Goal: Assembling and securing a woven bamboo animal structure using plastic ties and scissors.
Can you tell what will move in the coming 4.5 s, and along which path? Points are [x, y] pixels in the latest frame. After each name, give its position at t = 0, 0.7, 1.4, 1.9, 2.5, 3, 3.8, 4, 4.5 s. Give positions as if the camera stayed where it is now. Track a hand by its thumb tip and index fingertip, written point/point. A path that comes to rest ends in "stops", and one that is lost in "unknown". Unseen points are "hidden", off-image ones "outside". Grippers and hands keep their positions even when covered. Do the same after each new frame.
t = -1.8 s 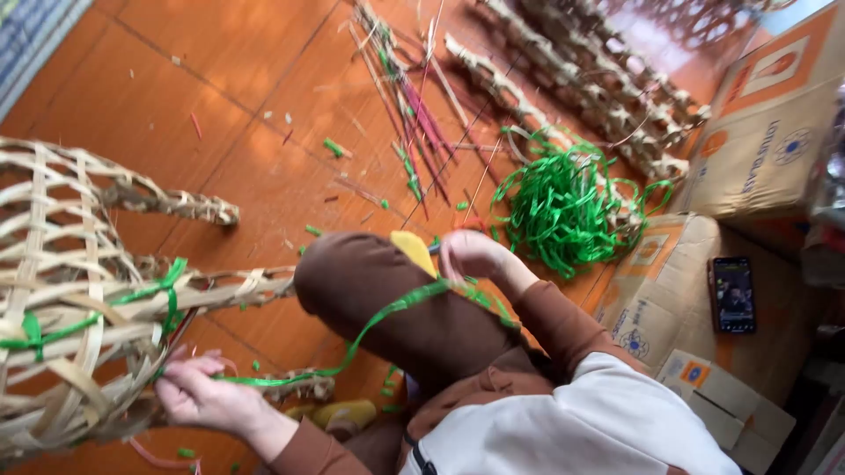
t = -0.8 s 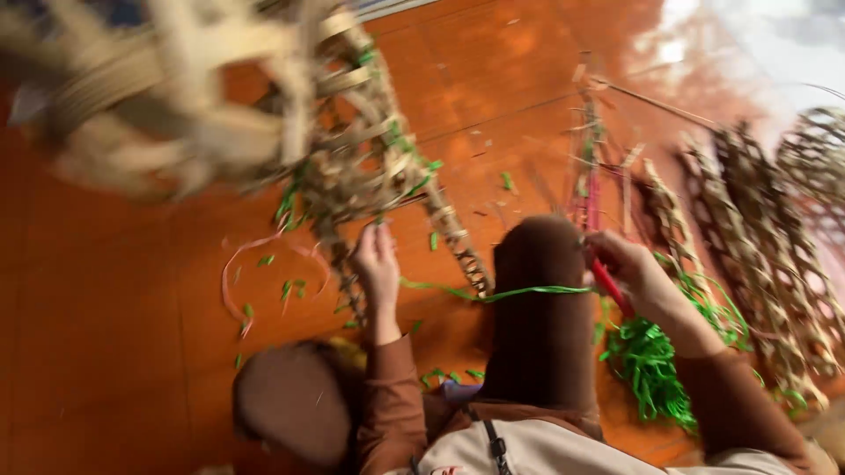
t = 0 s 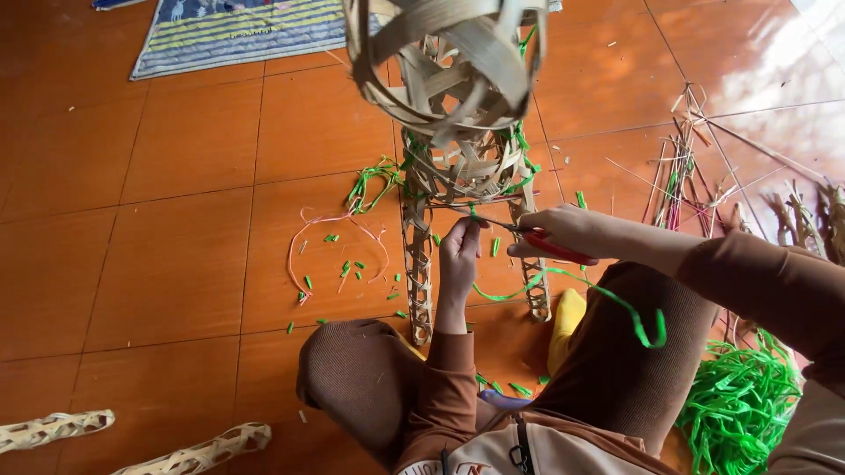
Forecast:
red-handled scissors: [531, 235] [531, 235] [497, 291] [483, 315] stops
long green plastic tie: [568, 274] [470, 216] [471, 246] [489, 269] [580, 225] [580, 241] [541, 177] [550, 187] [553, 204]
left hand: [475, 223]/[489, 228] [470, 223]/[485, 226] [473, 247]/[474, 251] [493, 254]/[492, 260] [488, 243]/[478, 225] [527, 203]/[528, 187] [510, 191]/[530, 160] [514, 189]/[534, 159] [516, 191]/[522, 172]
right hand: [516, 252]/[527, 247] [534, 243]/[539, 252] [517, 308]/[527, 303] [505, 249]/[482, 246] [586, 223]/[587, 225] [559, 188]/[554, 159] [549, 180]/[541, 163] [548, 179]/[543, 157] [558, 172]/[552, 164]

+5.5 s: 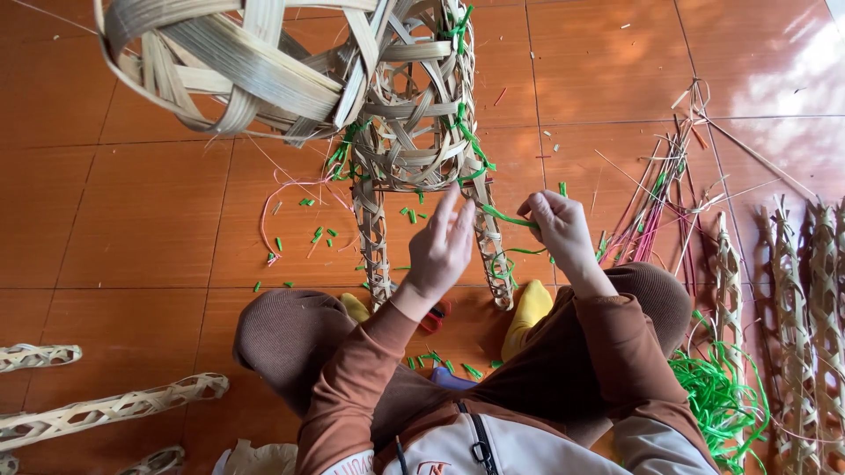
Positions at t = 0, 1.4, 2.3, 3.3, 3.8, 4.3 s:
long green plastic tie: [515, 220] [497, 188] [511, 191] [489, 182] [491, 177] [492, 191]
left hand: [469, 213]/[474, 197] [462, 204]/[462, 202] [446, 187]/[449, 169] [455, 170]/[444, 156] [458, 177]/[439, 153] [462, 176]/[434, 151]
right hand: [534, 195]/[521, 213] [493, 189]/[495, 186] [494, 185]/[499, 176] [486, 187]/[488, 177] [488, 175]/[483, 147] [483, 173]/[477, 149]

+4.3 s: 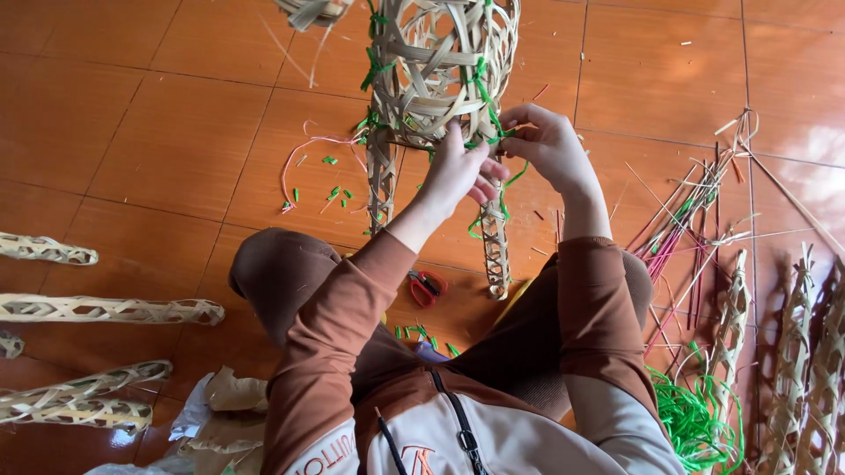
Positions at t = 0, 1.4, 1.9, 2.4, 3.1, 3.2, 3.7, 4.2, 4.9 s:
long green plastic tie: [508, 165] [501, 149] [499, 149] [500, 142] [499, 148] [498, 148] [511, 212] [478, 235] [472, 221]
left hand: [481, 143]/[459, 116] [416, 156]/[412, 141] [425, 161]/[422, 152] [445, 116]/[483, 82] [443, 115]/[468, 79] [444, 116]/[472, 79] [474, 120]/[486, 71] [467, 167]/[468, 171] [470, 154]/[479, 162]
right hand: [502, 145]/[501, 120] [506, 146]/[515, 124] [498, 148]/[506, 128] [496, 146]/[503, 115] [497, 150]/[498, 122] [497, 148]/[499, 123] [496, 167]/[499, 167] [485, 168]/[486, 174] [482, 184]/[475, 193]

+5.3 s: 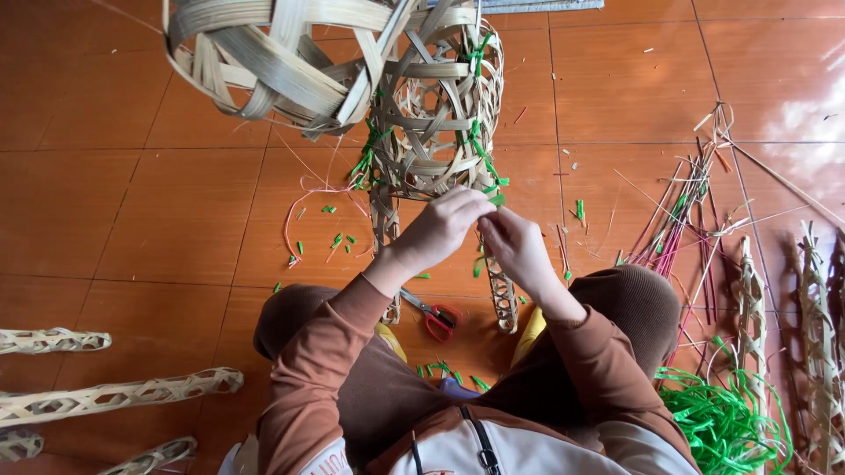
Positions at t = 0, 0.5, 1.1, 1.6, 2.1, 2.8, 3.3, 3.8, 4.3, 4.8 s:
long green plastic tie: [488, 224] [472, 252] [492, 259] [471, 218] [469, 207] [463, 217] [464, 232] [497, 244] [531, 178] [503, 172]
left hand: [480, 205]/[493, 208] [489, 211]/[498, 213] [484, 217]/[486, 216] [476, 210]/[476, 206] [466, 221]/[477, 211] [462, 213]/[467, 222] [465, 211]/[467, 224] [472, 213]/[485, 212] [473, 214]/[480, 212] [467, 215]/[460, 190]
right hand: [482, 220]/[478, 232] [502, 209]/[496, 201] [480, 229]/[484, 228] [486, 213]/[482, 203] [502, 175]/[507, 177] [514, 183]/[493, 187] [507, 185]/[510, 184] [483, 242]/[488, 242] [490, 211]/[476, 210] [474, 218]/[469, 212]

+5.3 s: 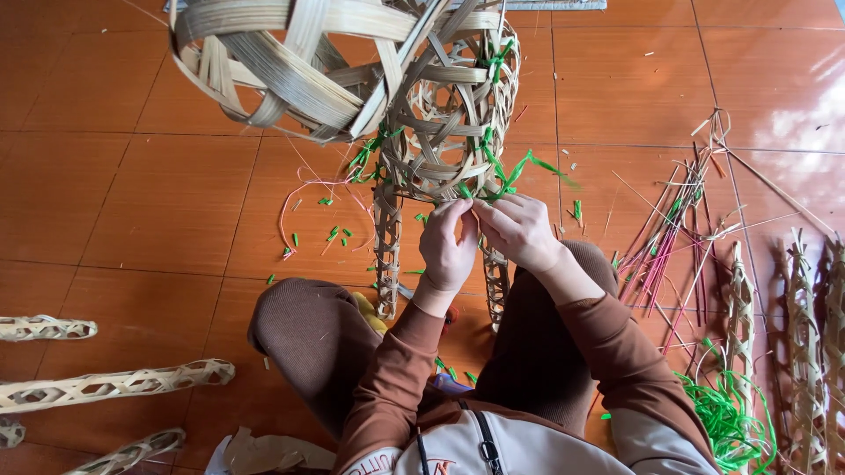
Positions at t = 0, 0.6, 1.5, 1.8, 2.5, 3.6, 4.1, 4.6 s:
woven bamboo animal frame: [446, 116] [446, 116] [446, 116] [446, 116] [439, 100] [429, 100] stops
red-handled scissors: [442, 311] [442, 311] [442, 311] [442, 311] [442, 311] [504, 313] [605, 224] [574, 184]
long green plastic tie: [512, 174] [470, 199] [462, 226] [456, 236] [456, 236] [453, 223] [465, 236] [465, 248]
left hand: [469, 203]/[468, 195] [473, 209]/[470, 209] [478, 217]/[473, 224] [381, 254]/[353, 215] [404, 226]/[383, 191] [463, 184]/[481, 189] [481, 194]/[492, 203] [478, 191]/[487, 200]
right hand: [483, 206]/[473, 203] [491, 214]/[481, 209] [469, 279]/[470, 285] [483, 287]/[522, 240] [493, 277]/[497, 267] [512, 330]/[511, 328] [600, 253]/[627, 234] [584, 215]/[618, 203]

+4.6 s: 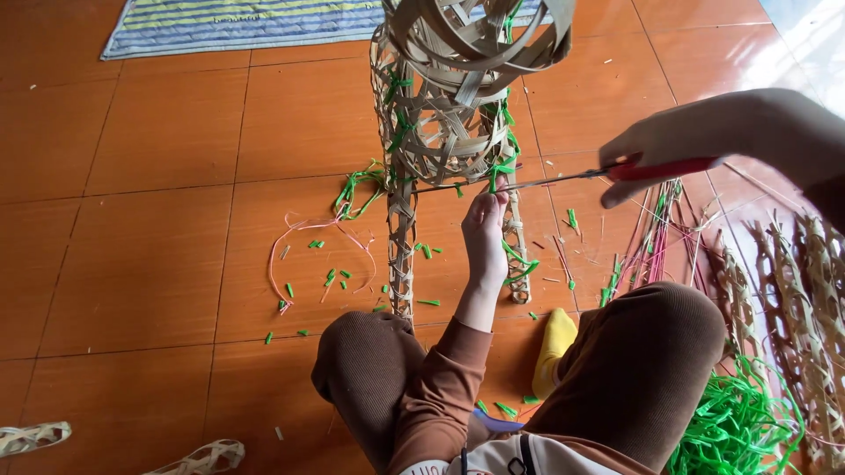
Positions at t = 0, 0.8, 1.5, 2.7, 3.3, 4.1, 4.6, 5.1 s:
woven bamboo animal frame: [449, 121] [449, 121] [449, 121] [461, 102] [435, 105] [432, 112] stops
red-handled scissors: [614, 170] [548, 181] [475, 330] stops
long green plastic tie: [510, 248] [508, 248] [419, 327] [511, 248] [506, 216] [469, 212] [440, 190] [476, 192]
left hand: [494, 199]/[505, 206] [498, 208]/[508, 219] [427, 279]/[430, 280] [434, 219]/[422, 190] [450, 236]/[429, 199] [425, 208]/[426, 201] [397, 186]/[399, 188] [417, 184]/[419, 188]
right hand: [608, 203]/[632, 190] [551, 208]/[541, 200] [469, 342]/[479, 335] [506, 254]/[507, 258] [494, 224]/[493, 216] [454, 214]/[454, 209] [463, 211]/[462, 206] [494, 216]/[488, 204]

